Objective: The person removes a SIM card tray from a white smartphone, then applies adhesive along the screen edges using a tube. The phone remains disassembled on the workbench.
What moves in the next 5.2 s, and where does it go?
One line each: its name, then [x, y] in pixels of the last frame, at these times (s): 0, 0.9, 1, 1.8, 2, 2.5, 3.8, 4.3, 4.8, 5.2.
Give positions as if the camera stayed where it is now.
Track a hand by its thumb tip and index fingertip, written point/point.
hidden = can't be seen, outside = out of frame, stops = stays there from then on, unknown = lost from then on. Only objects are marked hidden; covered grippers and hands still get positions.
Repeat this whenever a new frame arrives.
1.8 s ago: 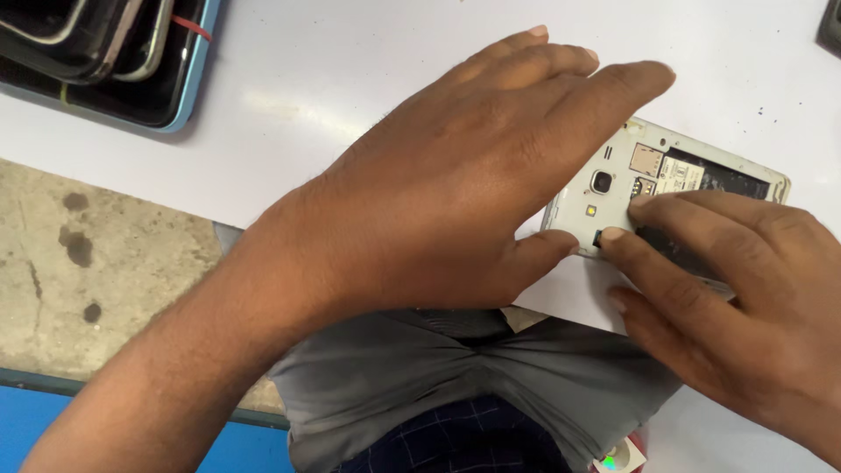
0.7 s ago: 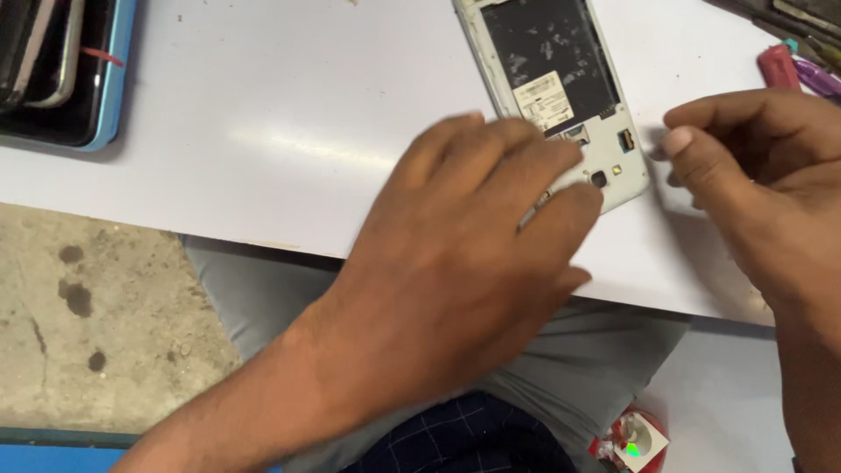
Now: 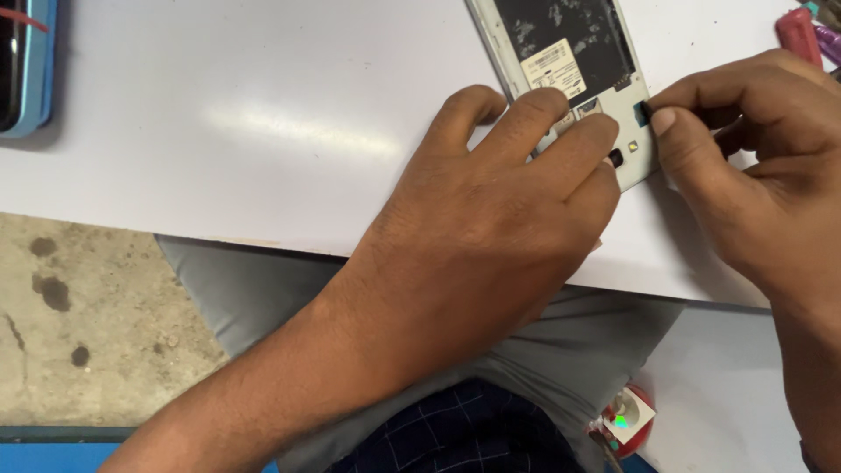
white smartphone: [562, 71] [560, 76] [559, 76] [565, 73] [564, 73] [564, 71] [576, 70] [594, 54] stops
left hand: [576, 191]/[571, 187] [579, 182]/[552, 201] [572, 192]/[550, 201] [573, 195]/[547, 205] [573, 188]/[549, 193] [564, 195]/[536, 211] [594, 194]/[588, 173] [626, 211]/[629, 151] [626, 170]/[630, 156] [624, 162]/[625, 149]
right hand: [661, 112]/[669, 114] [663, 135]/[662, 119] [658, 141]/[657, 121] [673, 141]/[656, 115] [672, 145]/[659, 111] [681, 148]/[664, 116] [686, 123]/[672, 95] [668, 79]/[673, 81] [674, 67]/[669, 82] [677, 77]/[681, 82]

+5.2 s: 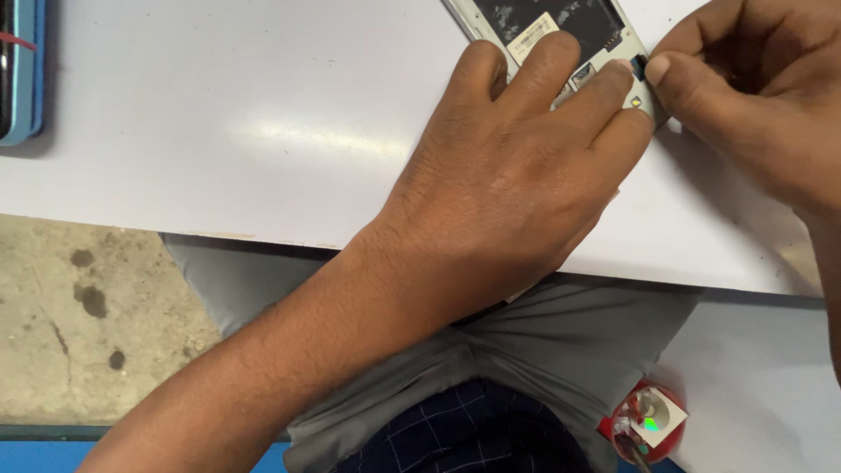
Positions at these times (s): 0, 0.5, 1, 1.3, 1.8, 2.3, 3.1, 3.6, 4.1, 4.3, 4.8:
left hand: [597, 143]/[597, 130] [603, 131]/[591, 138] [603, 127]/[593, 133] [604, 137]/[594, 133] [590, 131]/[583, 141] [593, 131]/[587, 132] [598, 189]/[588, 143] [595, 190]/[587, 146] [594, 194]/[582, 150] [591, 190]/[582, 146] [595, 188]/[575, 152]
right hand: [663, 56]/[669, 61] [658, 43]/[671, 69] [641, 57]/[652, 79] [637, 65]/[649, 93] [636, 68]/[649, 89] [644, 64]/[652, 78] [641, 66]/[647, 86] [623, 66]/[633, 78] [637, 73]/[644, 95] [643, 77]/[651, 97] [639, 58]/[644, 80]

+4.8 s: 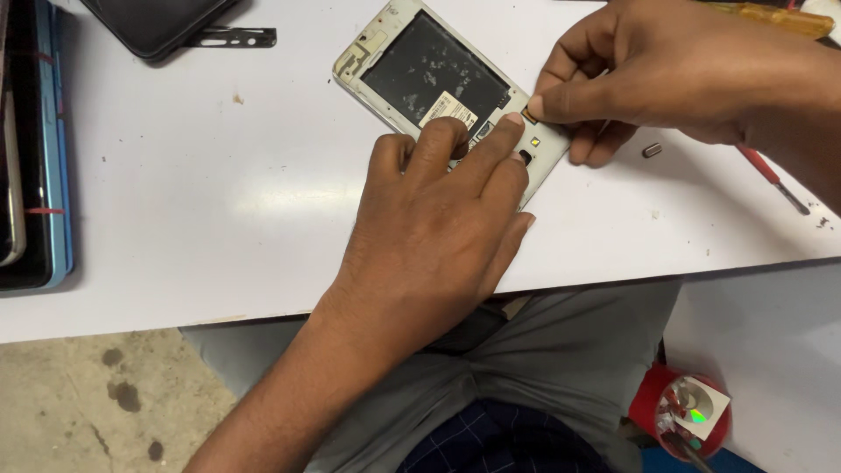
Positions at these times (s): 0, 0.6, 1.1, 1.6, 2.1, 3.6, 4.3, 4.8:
white smartphone: [451, 102] [453, 103] [470, 108] [458, 114] [456, 115] [437, 126] [427, 148] [422, 153]
left hand: [523, 216]/[498, 191] [519, 220]/[500, 180] [472, 160]/[509, 42] [413, 161]/[508, 13] [429, 153]/[485, 49] [425, 178]/[465, 65] [428, 221]/[439, 92] [428, 149]/[425, 108]
right hand: [542, 100]/[554, 114] [551, 110]/[561, 120] [658, 148]/[651, 113] [646, 164]/[645, 149] [642, 157]/[649, 144] [637, 166]/[641, 154] stops

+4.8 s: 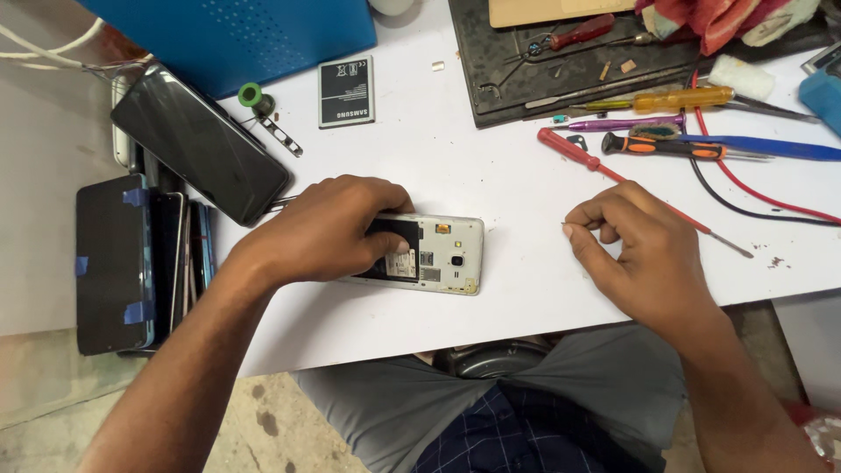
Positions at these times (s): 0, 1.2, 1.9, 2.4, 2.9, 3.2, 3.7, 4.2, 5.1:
white smartphone: [401, 251] [462, 256] [465, 249] [424, 248] stops
small oval metal home button: hidden hidden [614, 196] [609, 197] [564, 229] [525, 244] [508, 242] [514, 241] [524, 238]
left hand: [402, 250]/[402, 220] [445, 251]/[418, 235] [434, 302]/[503, 222] [471, 307]/[458, 203] [470, 305]/[463, 210] [472, 303]/[465, 208] [474, 298]/[467, 210] [473, 289]/[467, 214] [474, 293]/[463, 209]
right hand: [571, 233]/[574, 222] [585, 223]/[591, 214] [616, 204]/[613, 182] [605, 206]/[610, 187] [562, 240]/[563, 218] [537, 246]/[532, 233] [512, 245]/[507, 236] [517, 248]/[515, 238] [532, 241]/[530, 225]

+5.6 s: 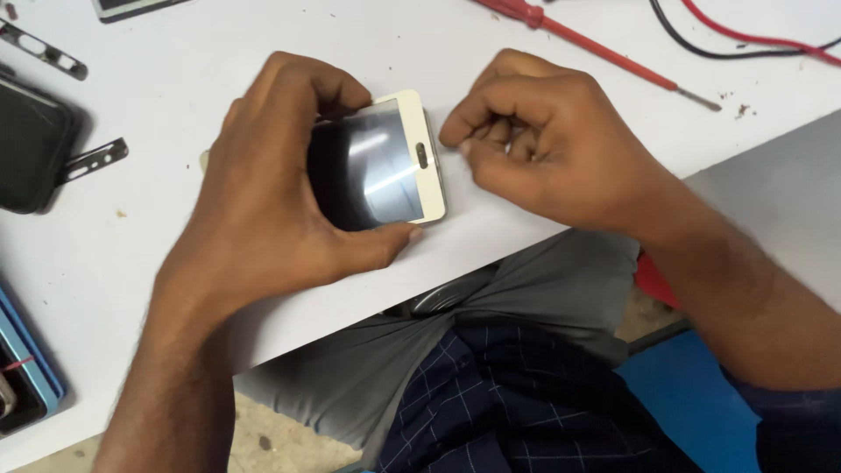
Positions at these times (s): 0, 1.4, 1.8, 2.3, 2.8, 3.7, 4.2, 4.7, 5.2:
left hand: [397, 233]/[352, 105] [383, 231]/[345, 103] [385, 234]/[344, 109] [386, 233]/[347, 109] [388, 234]/[346, 111] [398, 238]/[349, 116] [396, 238]/[347, 115] [397, 243]/[367, 120] [412, 255]/[386, 108]
right hand: [466, 145]/[445, 130] [443, 163]/[435, 151] [443, 170]/[430, 150] [480, 179]/[437, 168] [464, 172]/[431, 173] [485, 149]/[432, 159] [489, 154]/[437, 159] [521, 129]/[473, 114] [495, 158]/[453, 150]

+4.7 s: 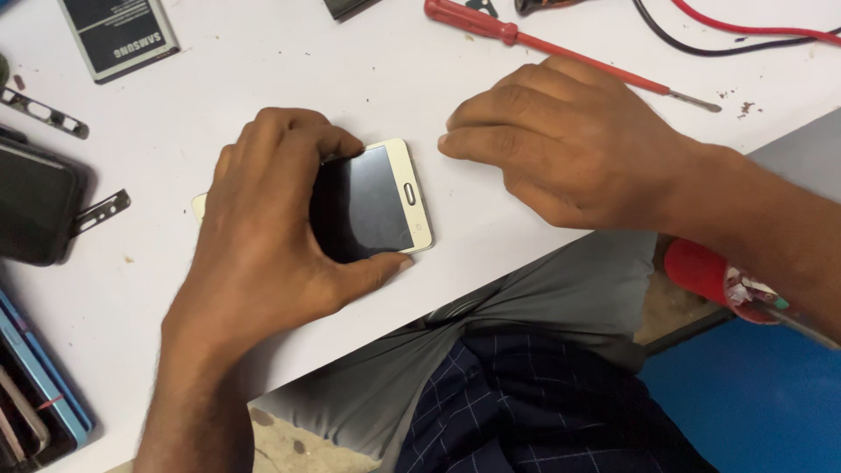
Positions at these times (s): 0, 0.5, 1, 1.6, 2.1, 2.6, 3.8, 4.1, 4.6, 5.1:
white smartphone: [318, 213] [315, 218] [314, 219] [320, 217] [328, 214] [325, 216] [328, 222] [331, 219] [339, 216] [335, 225]
small oval metal home button: [409, 193] [411, 193] [419, 191] [436, 181] [431, 183] [426, 185] hidden hidden hidden hidden
left hand: [390, 269]/[349, 154] [404, 282]/[364, 142] [411, 273]/[388, 161] [413, 264]/[398, 175] [421, 262]/[400, 177] [413, 270]/[392, 177] [383, 272]/[355, 179] [222, 249]/[203, 200] [257, 248]/[225, 203] [313, 263]/[251, 190]
right hand: [504, 148]/[451, 139] [481, 179]/[436, 176] [465, 179]/[426, 194] [493, 165]/[459, 182] [493, 162]/[435, 186] [470, 231]/[417, 157] [449, 249]/[441, 202] [454, 248]/[449, 198] [448, 249]/[453, 203] [403, 207]/[397, 179]

